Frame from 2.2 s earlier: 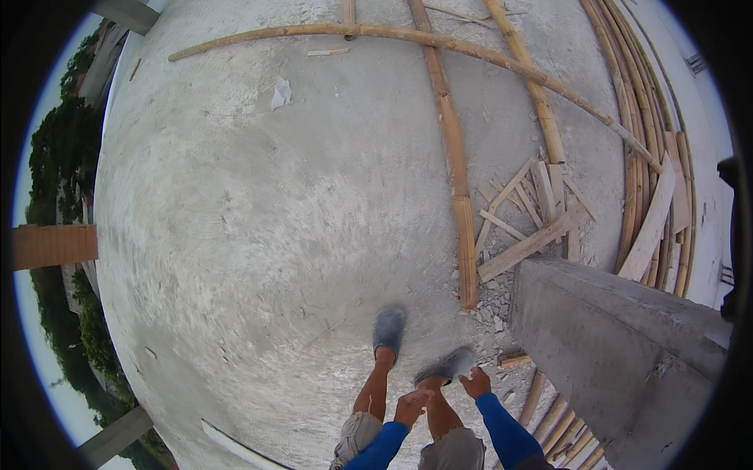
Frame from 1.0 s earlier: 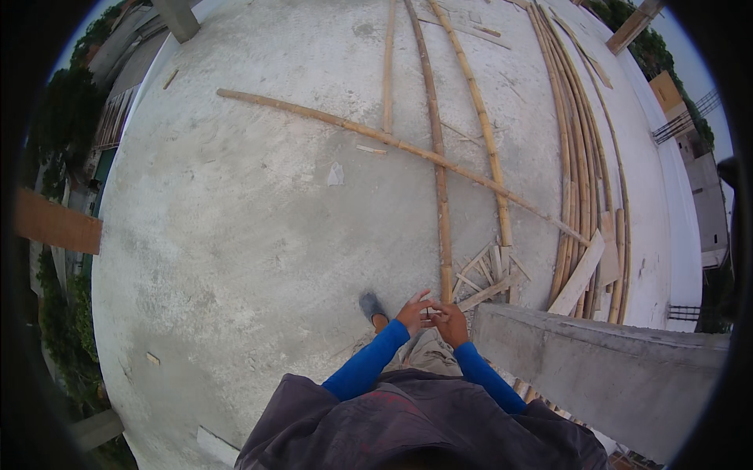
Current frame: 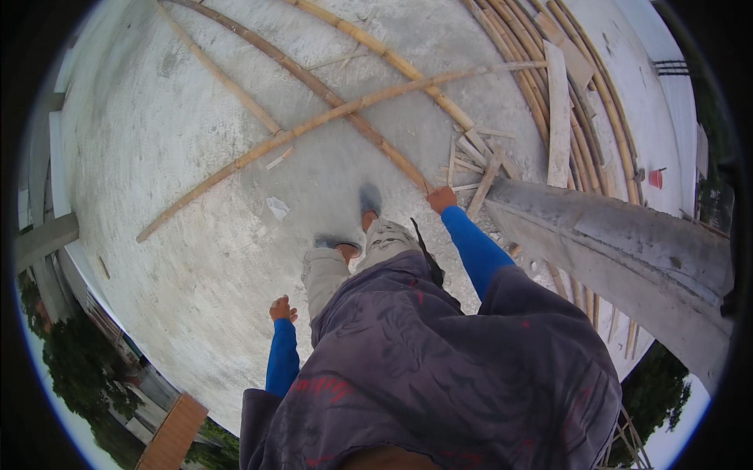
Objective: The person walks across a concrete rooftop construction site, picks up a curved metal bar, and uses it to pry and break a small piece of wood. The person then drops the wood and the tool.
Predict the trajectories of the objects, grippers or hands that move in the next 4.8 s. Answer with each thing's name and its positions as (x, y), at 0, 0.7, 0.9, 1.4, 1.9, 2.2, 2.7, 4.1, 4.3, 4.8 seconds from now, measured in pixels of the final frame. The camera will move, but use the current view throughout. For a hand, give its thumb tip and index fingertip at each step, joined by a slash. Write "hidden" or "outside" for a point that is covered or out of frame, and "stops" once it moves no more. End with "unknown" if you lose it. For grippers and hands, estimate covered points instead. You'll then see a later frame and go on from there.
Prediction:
small metal nail: (427, 188) (398, 181) (405, 183) (423, 155) (428, 135) (426, 141) hidden hidden hidden hidden
left hand: (286, 293)/(285, 296) (254, 226)/(254, 227) (228, 218)/(228, 222) (268, 223)/(265, 222) (270, 227)/(269, 228) (265, 224)/(263, 224) (267, 217)/(267, 220) (244, 220)/(243, 218) (252, 195)/(252, 195) (278, 296)/(306, 302)
right hand: (428, 195)/(433, 197) (398, 189)/(401, 193) (403, 191)/(407, 194) (424, 161)/(427, 167) (428, 141)/(432, 144) (426, 146)/(431, 150) (398, 169)/(407, 180) (363, 286)/(361, 298) (351, 293)/(351, 300) (248, 353)/(260, 321)

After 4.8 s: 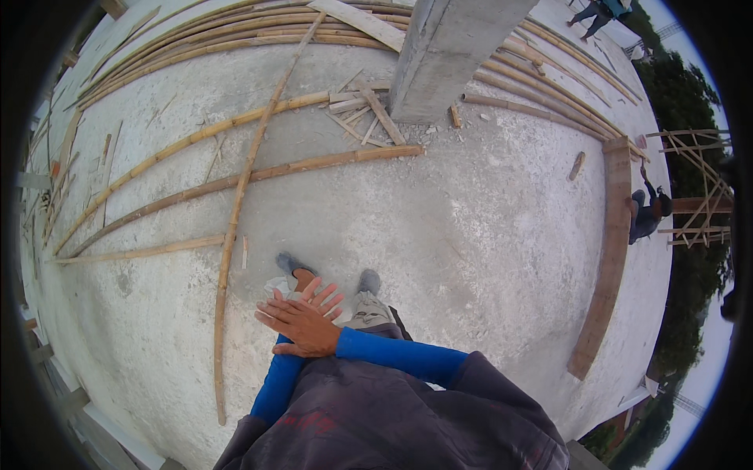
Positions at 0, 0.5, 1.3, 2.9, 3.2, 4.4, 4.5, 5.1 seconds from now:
left hand: (273, 288)/(308, 281) (203, 375)/(231, 333) (257, 432)/(261, 437) (140, 383)/(144, 386) (112, 373)/(116, 373) (63, 320)/(65, 321) (63, 319)/(64, 319) (51, 319)/(53, 321)
right hand: (275, 352)/(260, 309) (311, 330)/(318, 317) (198, 355)/(203, 364) (121, 331)/(125, 328) (87, 292)/(88, 289) (46, 269)/(48, 269) (44, 267)/(46, 266) (46, 276)/(47, 276)

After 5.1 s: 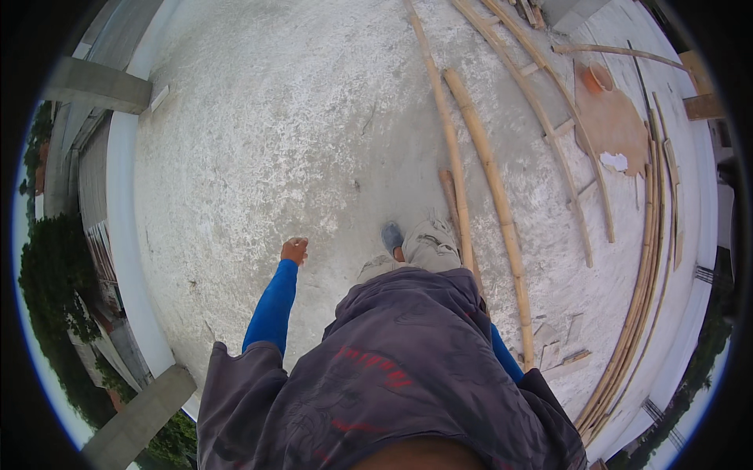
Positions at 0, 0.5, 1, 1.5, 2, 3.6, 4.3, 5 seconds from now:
left hand: (306, 239)/(304, 241) (306, 156)/(302, 162) (303, 77)/(301, 83) outside outside outside outside outside
right hand: (472, 309)/(471, 311) (449, 153)/(449, 160) (421, 4)/(424, 9) outside outside outside outside outside

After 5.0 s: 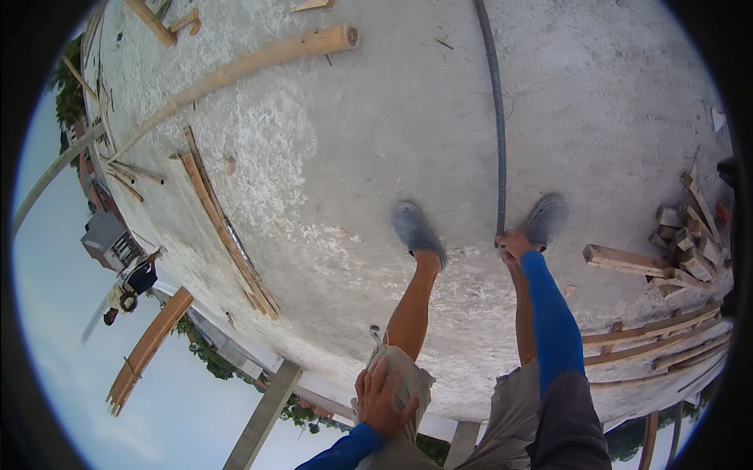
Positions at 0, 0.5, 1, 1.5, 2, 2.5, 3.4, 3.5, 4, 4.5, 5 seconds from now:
dark rebar crowbar: (499, 115) (515, 273) (399, 36) (161, 135) outside outside (218, 78) (198, 68) (204, 33) (177, 123) (178, 103)
long thick bamboo pole: (218, 80) (218, 80) (218, 80) (218, 80) (218, 80) (218, 80) (218, 80) (218, 80) (256, 59) (245, 57) (244, 56)
left hand: (414, 396)/(399, 372) (454, 359)/(418, 323) (526, 112)/(495, 79) unknown
right hand: (498, 238)/(500, 242) (484, 414)/(475, 437) (555, 204)/(436, 452) (82, 149)/(130, 167) unknown

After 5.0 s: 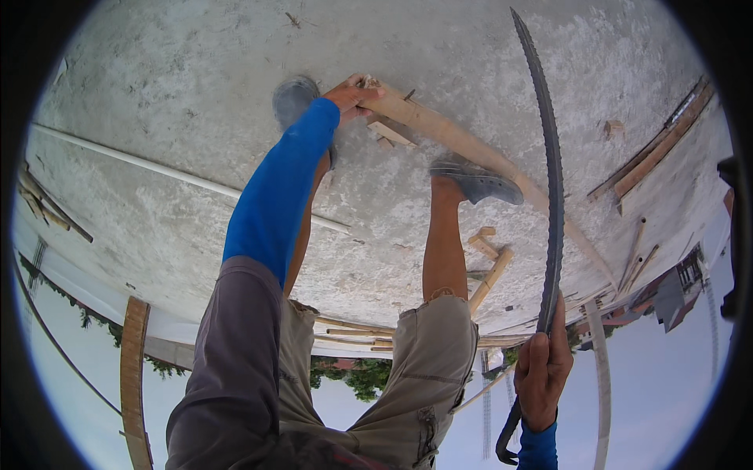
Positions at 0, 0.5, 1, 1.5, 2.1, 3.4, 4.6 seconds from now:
dark rebar crowbar: (555, 223) (513, 229) (469, 230) (447, 247) (472, 255) (531, 212) (573, 206)
left hand: (383, 90)/(371, 80) (382, 94)/(373, 82) (383, 92)/(375, 80) (383, 96)/(375, 82) (384, 93)/(371, 80) (388, 65)/(380, 79) (370, 68)/(370, 74)
right hand: (547, 334)/(554, 302) (509, 337)/(520, 302) (483, 340)/(495, 305) (462, 338)/(472, 307) (474, 337)/(486, 310) (507, 338)/(520, 307) (529, 341)/(536, 309)

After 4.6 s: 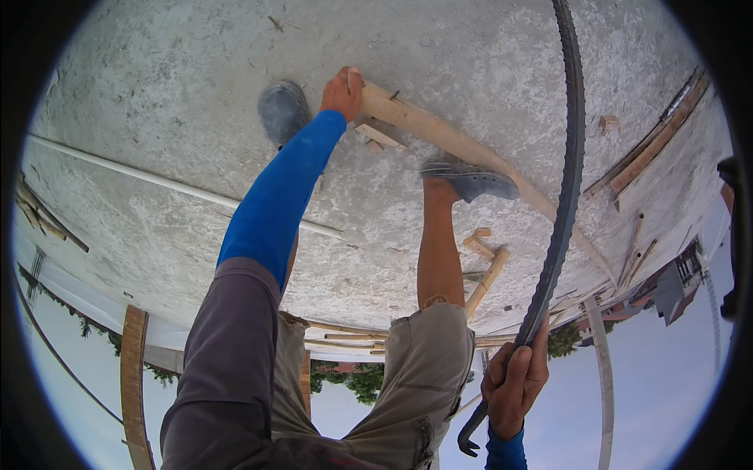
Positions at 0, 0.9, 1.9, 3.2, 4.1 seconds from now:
dark rebar crowbar: (568, 206) (429, 249) (606, 223) (578, 219) (428, 242)
right hand: (525, 349)/(532, 315) (456, 352)/(458, 322) (547, 352)/(553, 321) (541, 343)/(541, 309) (462, 353)/(461, 325)

